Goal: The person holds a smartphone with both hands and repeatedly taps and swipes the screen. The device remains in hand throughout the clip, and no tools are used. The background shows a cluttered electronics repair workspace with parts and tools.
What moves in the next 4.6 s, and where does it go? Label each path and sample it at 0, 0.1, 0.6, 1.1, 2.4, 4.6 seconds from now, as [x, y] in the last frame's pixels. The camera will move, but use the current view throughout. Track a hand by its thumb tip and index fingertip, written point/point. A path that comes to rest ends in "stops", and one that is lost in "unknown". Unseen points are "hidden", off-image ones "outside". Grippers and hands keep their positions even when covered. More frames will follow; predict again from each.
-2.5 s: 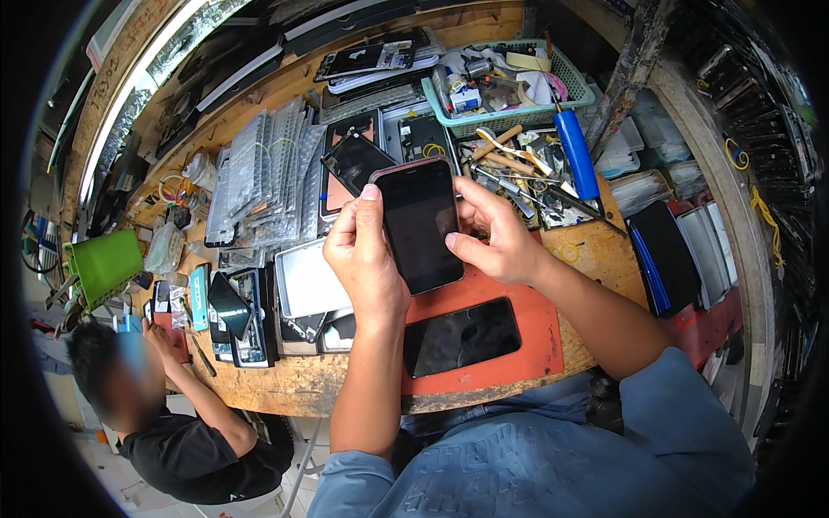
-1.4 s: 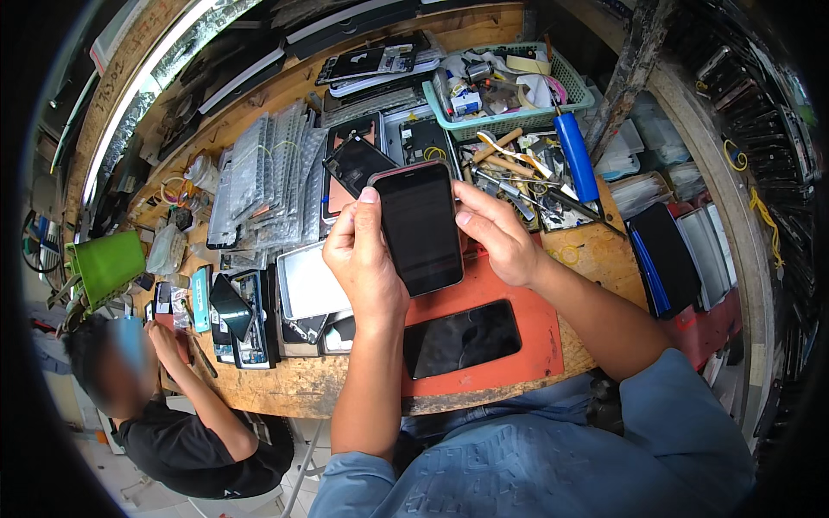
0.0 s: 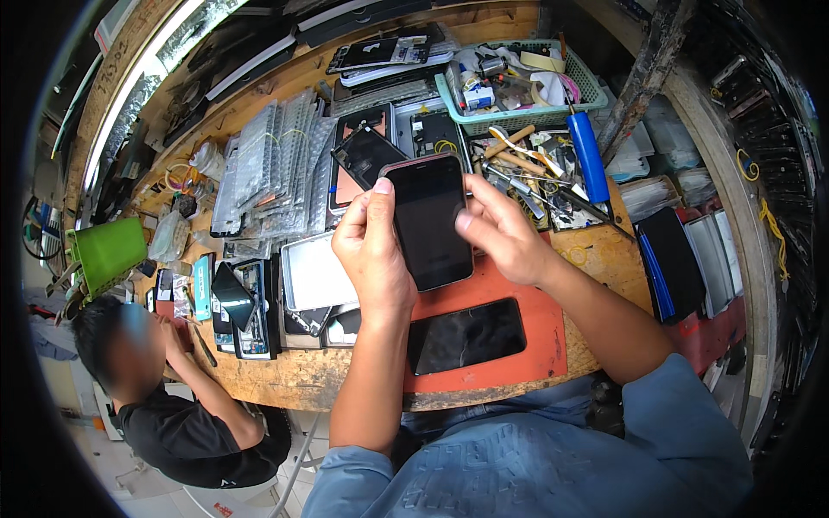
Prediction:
right hand: [461, 213]/[444, 176] [459, 209]/[448, 170] [459, 237]/[442, 186] [468, 245]/[441, 188] [473, 245]/[444, 178] [478, 243]/[445, 184]

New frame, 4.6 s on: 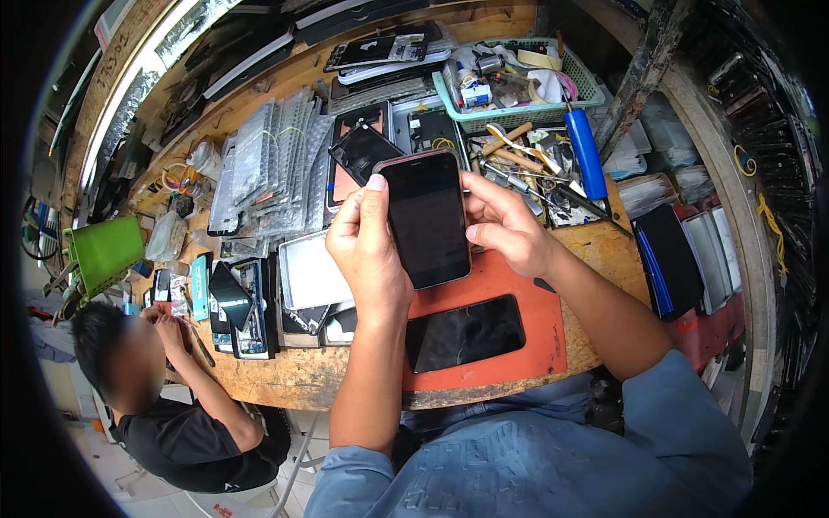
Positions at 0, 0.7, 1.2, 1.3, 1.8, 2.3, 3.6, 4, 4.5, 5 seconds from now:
right hand: [475, 235]/[443, 177] [469, 238]/[440, 174] [474, 229]/[443, 172] [475, 228]/[444, 173] [469, 239]/[440, 176] [475, 227]/[442, 173] [467, 216]/[445, 193] [469, 218]/[443, 194] [462, 212]/[445, 195] [462, 214]/[445, 195]

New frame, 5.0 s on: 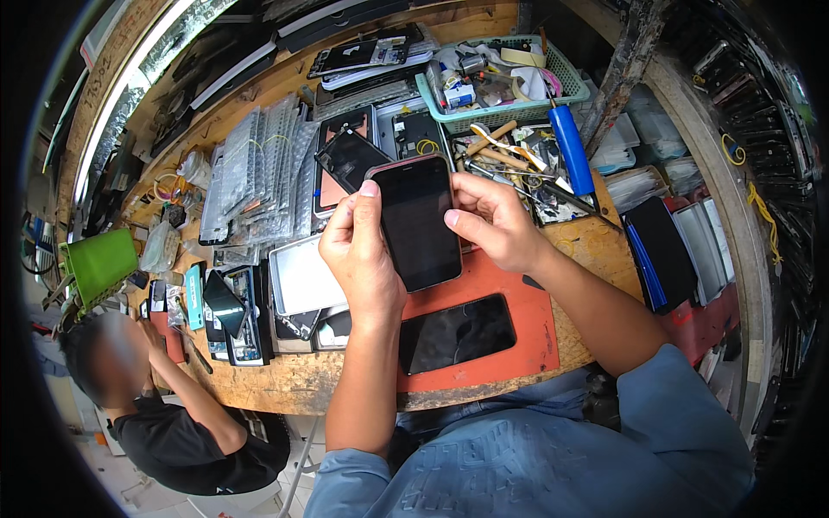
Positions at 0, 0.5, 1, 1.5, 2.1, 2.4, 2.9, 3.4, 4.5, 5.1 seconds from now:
right hand: [447, 220]/[430, 201] [447, 219]/[432, 204] [452, 222]/[430, 200] [454, 239]/[425, 189] [454, 239]/[425, 189] [452, 236]/[424, 187] [456, 238]/[425, 190] [435, 235]/[424, 183] [446, 205]/[419, 199] [447, 205]/[424, 200]

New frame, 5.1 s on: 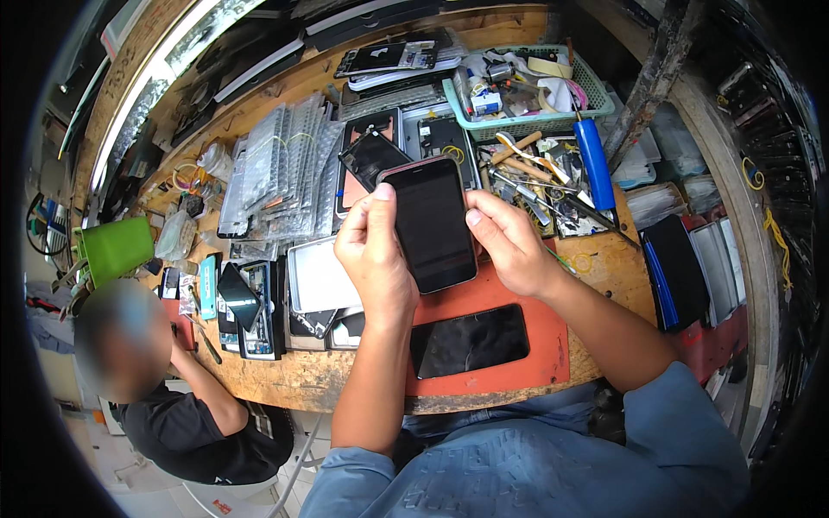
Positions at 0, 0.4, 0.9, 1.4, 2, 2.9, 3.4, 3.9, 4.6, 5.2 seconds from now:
right hand: [470, 213]/[448, 206] [462, 232]/[459, 232] [463, 228]/[457, 218] [461, 250]/[452, 225] [465, 248]/[456, 229] [461, 240]/[447, 223] [462, 249]/[449, 226] [460, 238]/[452, 223] [461, 249]/[454, 227] [457, 246]/[448, 225]

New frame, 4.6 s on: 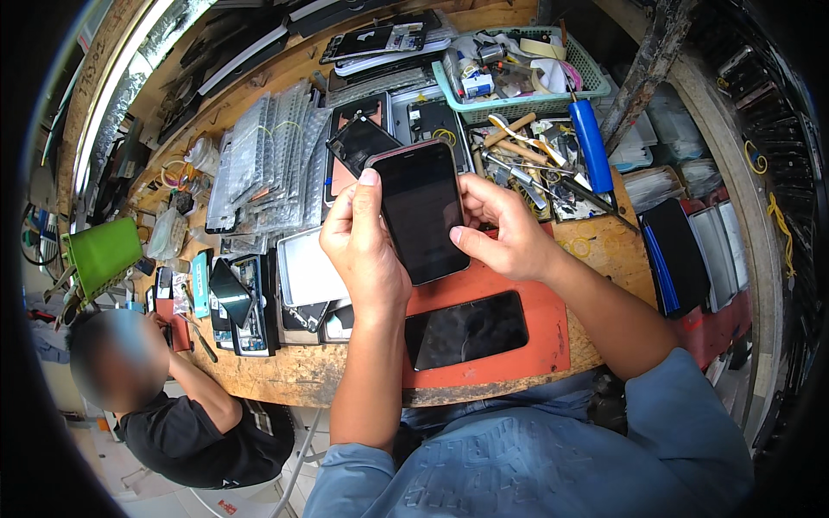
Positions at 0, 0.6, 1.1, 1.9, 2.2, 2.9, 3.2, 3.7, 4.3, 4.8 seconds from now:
left hand: [365, 179]/[384, 175] [364, 179]/[384, 175] [364, 178]/[384, 175] [364, 178]/[383, 174] [365, 174]/[385, 181] [364, 176]/[384, 177] [363, 179]/[383, 173] [364, 171]/[382, 192] [363, 179]/[382, 176] [365, 172]/[383, 191]
right hand: [455, 236]/[447, 213] [451, 232]/[441, 211] [449, 229]/[442, 212] [451, 219]/[445, 213] [454, 217]/[450, 207] [457, 236]/[453, 218] [451, 227]/[445, 213] [463, 237]/[449, 216] [463, 237]/[451, 216] [453, 227]/[451, 218]

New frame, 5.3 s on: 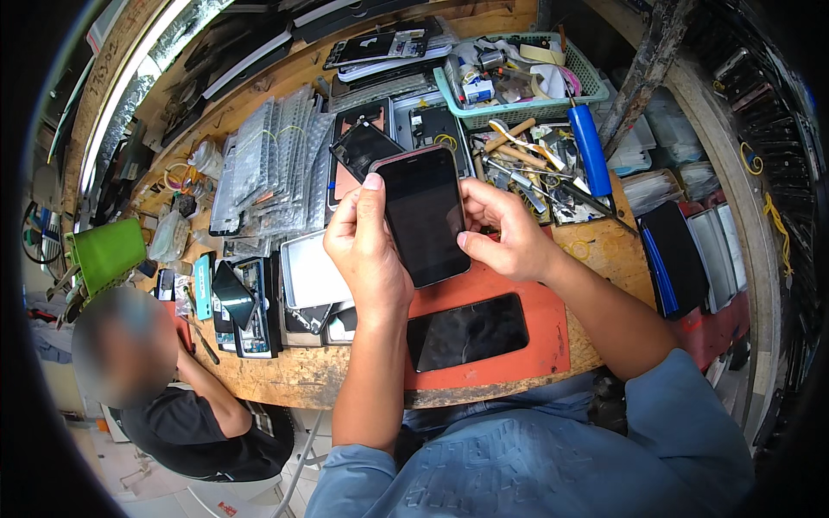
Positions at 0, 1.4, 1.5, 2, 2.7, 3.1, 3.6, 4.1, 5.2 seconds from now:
right hand: [462, 239]/[454, 222] [462, 227]/[446, 217] [467, 222]/[446, 215] [469, 237]/[450, 220] [464, 236]/[446, 218] [463, 232]/[448, 218] [466, 233]/[448, 218] [448, 247]/[440, 209] [459, 252]/[438, 198]

